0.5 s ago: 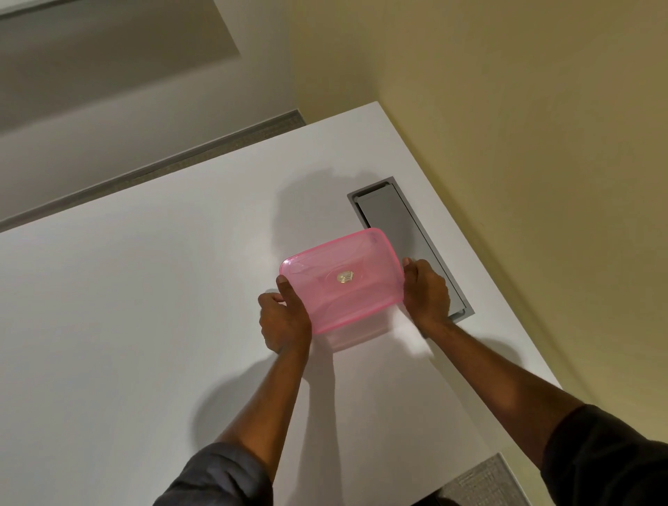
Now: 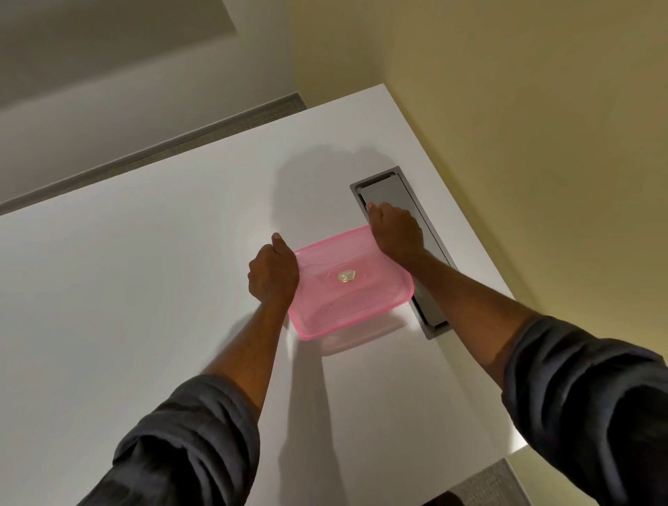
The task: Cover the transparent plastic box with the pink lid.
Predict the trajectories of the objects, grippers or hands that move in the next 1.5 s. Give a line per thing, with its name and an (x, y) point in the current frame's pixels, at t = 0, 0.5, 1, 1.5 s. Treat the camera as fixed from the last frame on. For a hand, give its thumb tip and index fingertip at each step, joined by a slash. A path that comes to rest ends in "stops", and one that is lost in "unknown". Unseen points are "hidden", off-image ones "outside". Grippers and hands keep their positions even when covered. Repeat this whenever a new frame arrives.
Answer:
left hand: (270, 236)/(280, 259) (267, 239)/(282, 261) (301, 260)/(280, 249) (320, 276)/(291, 252)
right hand: (375, 203)/(381, 225) (374, 201)/(379, 225) (365, 230)/(374, 218) (357, 272)/(374, 227)

